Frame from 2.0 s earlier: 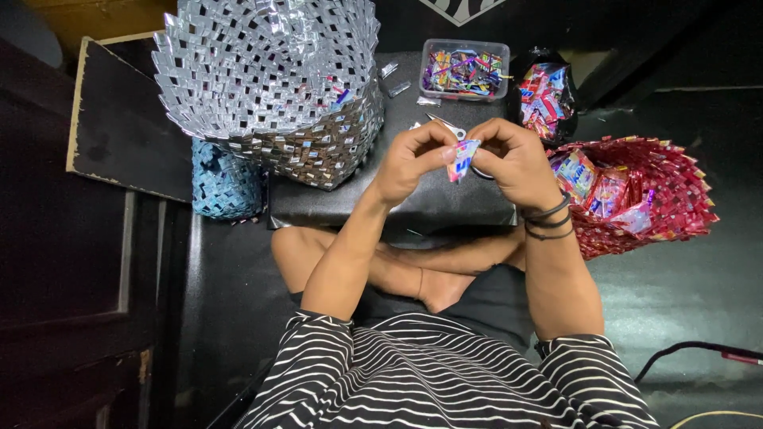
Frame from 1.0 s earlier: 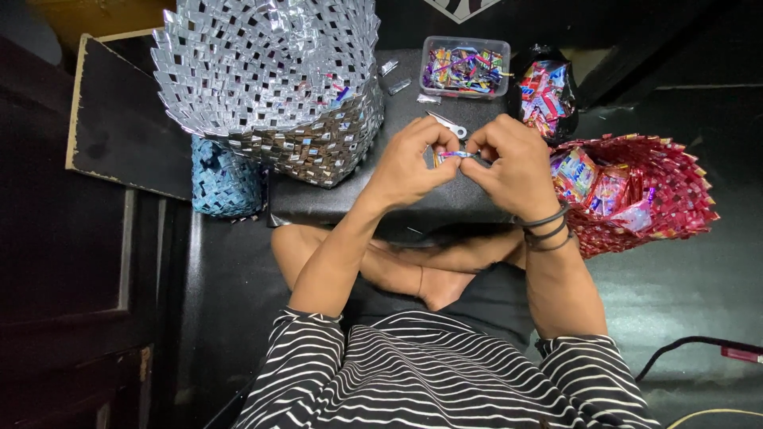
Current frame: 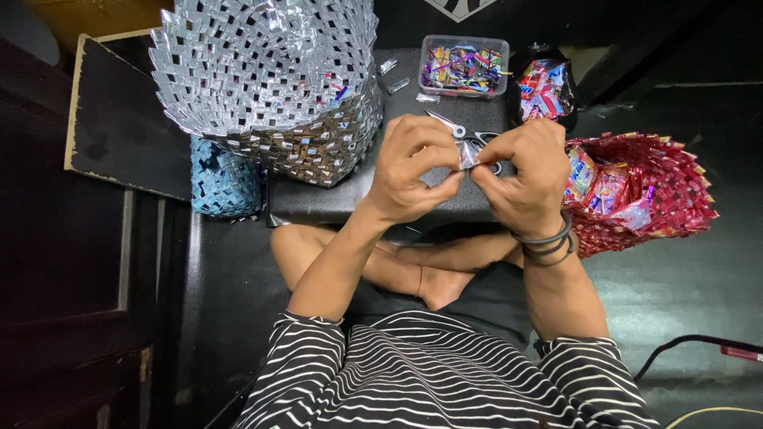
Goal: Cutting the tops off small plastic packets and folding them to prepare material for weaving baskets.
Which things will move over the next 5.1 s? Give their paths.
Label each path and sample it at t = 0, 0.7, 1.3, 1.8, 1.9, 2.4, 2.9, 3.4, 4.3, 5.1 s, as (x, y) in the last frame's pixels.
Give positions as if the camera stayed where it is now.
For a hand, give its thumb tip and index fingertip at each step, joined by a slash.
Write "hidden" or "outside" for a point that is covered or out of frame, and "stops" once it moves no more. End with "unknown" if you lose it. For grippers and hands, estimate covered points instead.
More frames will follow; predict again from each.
small printed plastic packet with silver lining: (467, 155) (467, 155) (470, 154) (458, 146) (459, 144) (456, 137) (465, 129) (458, 138) (456, 129) (457, 135)
left hand: (467, 163)/(460, 168) (469, 174)/(464, 150) (475, 167)/(462, 152) (457, 145)/(445, 148) (454, 139)/(445, 149) (448, 130)/(443, 144) (458, 147)/(452, 130) (464, 155)/(451, 148) (459, 147)/(447, 140) (455, 137)/(448, 140)
right hand: (470, 147)/(478, 157) (474, 140)/(475, 141) (475, 134)/(483, 142) (467, 140)/(474, 148) (464, 142)/(472, 148) (459, 144)/(466, 145) (481, 126)/(481, 128) (469, 130)/(466, 136) (464, 133)/(465, 124) (460, 142)/(468, 139)

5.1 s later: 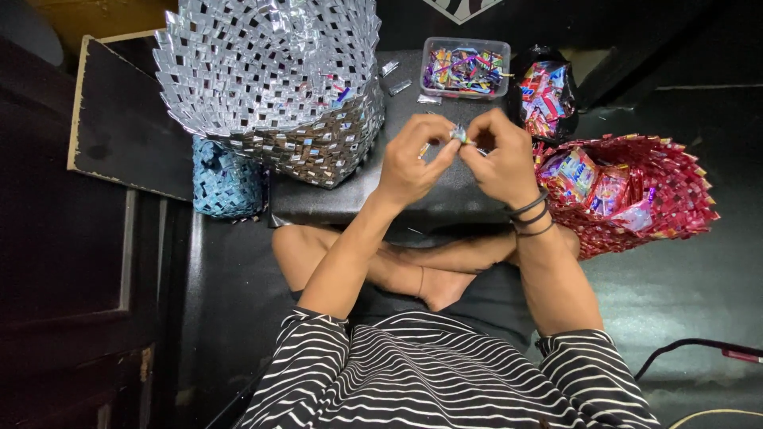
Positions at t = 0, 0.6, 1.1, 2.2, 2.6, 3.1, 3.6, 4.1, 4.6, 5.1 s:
small printed plastic packet with silver lining: (459, 136) (459, 143) (451, 149) (461, 126) (460, 133) (457, 126) (453, 127) (453, 130) (459, 132) (464, 130)
left hand: (457, 138)/(450, 140) (460, 162)/(449, 148) (446, 167)/(438, 158) (453, 146)/(445, 130) (457, 161)/(452, 141) (458, 153)/(450, 142) (445, 143)/(437, 139) (436, 137)/(438, 139) (461, 144)/(456, 134) (461, 142)/(457, 142)
right hand: (461, 142)/(470, 140) (451, 152)/(468, 145) (449, 158)/(458, 154) (462, 135)/(473, 130) (462, 138)/(474, 133) (455, 131)/(467, 134) (456, 139)/(472, 132) (461, 136)/(461, 146) (470, 128)/(472, 129) (470, 132)/(476, 133)

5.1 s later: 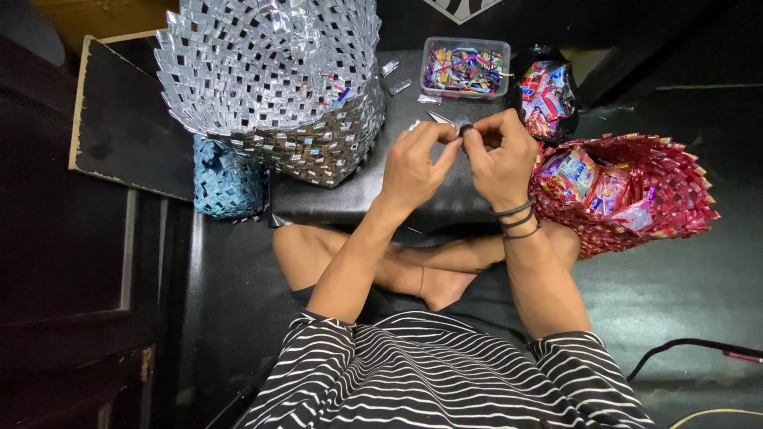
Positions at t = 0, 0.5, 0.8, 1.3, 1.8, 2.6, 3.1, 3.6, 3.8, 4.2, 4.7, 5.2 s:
small printed plastic packet with silver lining: (464, 127) (459, 125) (459, 121) (457, 120) (452, 123) (457, 134) (463, 134) (465, 143) (466, 142) (458, 134) (449, 125) (449, 124)
left hand: (461, 140)/(457, 139) (461, 140)/(452, 132) (463, 136)/(457, 128) (457, 133)/(452, 134) (445, 131)/(444, 129) (449, 137)/(453, 150) (465, 153)/(466, 160) (456, 146)/(451, 154) (452, 146)/(452, 155) (448, 143)/(448, 149) (445, 133)/(446, 140) (455, 139)/(444, 151)
right hand: (470, 129)/(475, 130) (466, 126)/(466, 124) (467, 129)/(468, 128) (461, 122)/(463, 106) (464, 128)/(468, 129) (466, 128)/(459, 121) (467, 130)/(478, 133) (454, 128)/(463, 129) (451, 131)/(464, 126) (472, 135)/(476, 123) (455, 140)/(459, 139) (452, 145)/(460, 133)

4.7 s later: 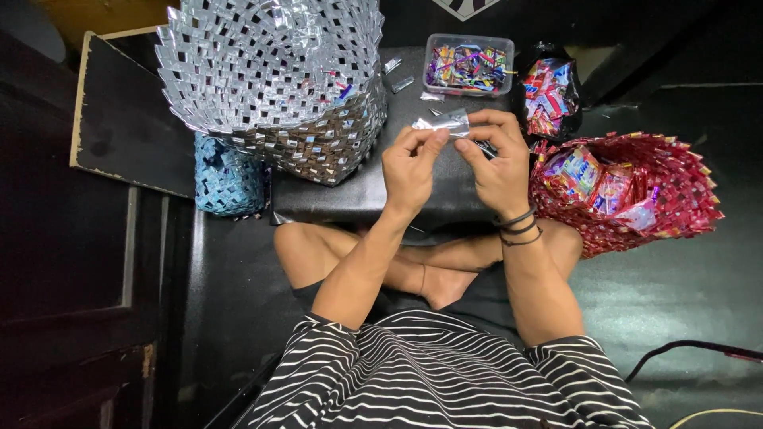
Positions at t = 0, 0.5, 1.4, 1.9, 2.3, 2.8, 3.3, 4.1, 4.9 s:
left hand: (446, 132)/(446, 140) (456, 139)/(445, 151) (450, 139)/(450, 128) (449, 141)/(448, 131) (451, 145)/(451, 131) (450, 147)/(451, 138) (451, 146)/(451, 136) (447, 139)/(434, 135) (446, 136)/(432, 89)
right hand: (456, 140)/(460, 139) (453, 145)/(461, 132) (463, 139)/(480, 126) (458, 142)/(469, 126) (460, 141)/(470, 133) (457, 141)/(465, 136) (456, 140)/(464, 138) (466, 140)/(493, 121) (464, 153)/(485, 140)

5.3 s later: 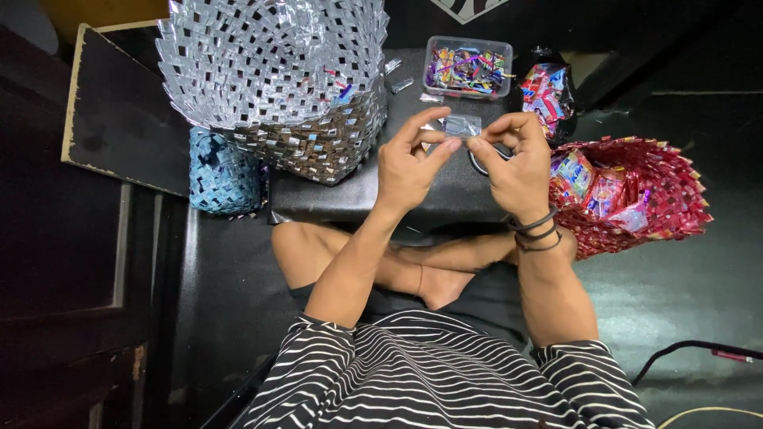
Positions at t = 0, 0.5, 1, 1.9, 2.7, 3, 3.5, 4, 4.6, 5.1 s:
left hand: (457, 145)/(447, 114) (443, 135)/(437, 115) (450, 143)/(449, 131) (460, 138)/(443, 116) (457, 139)/(436, 120) (460, 138)/(436, 119) (462, 140)/(441, 123) (462, 143)/(456, 134) (462, 141)/(457, 136) (468, 141)/(455, 143)
right hand: (473, 142)/(497, 128) (469, 139)/(474, 137) (469, 142)/(473, 140) (471, 143)/(470, 145) (473, 139)/(472, 143) (472, 139)/(469, 147) (473, 135)/(469, 136) (470, 136)/(469, 126) (471, 138)/(468, 141) (474, 134)/(468, 140)

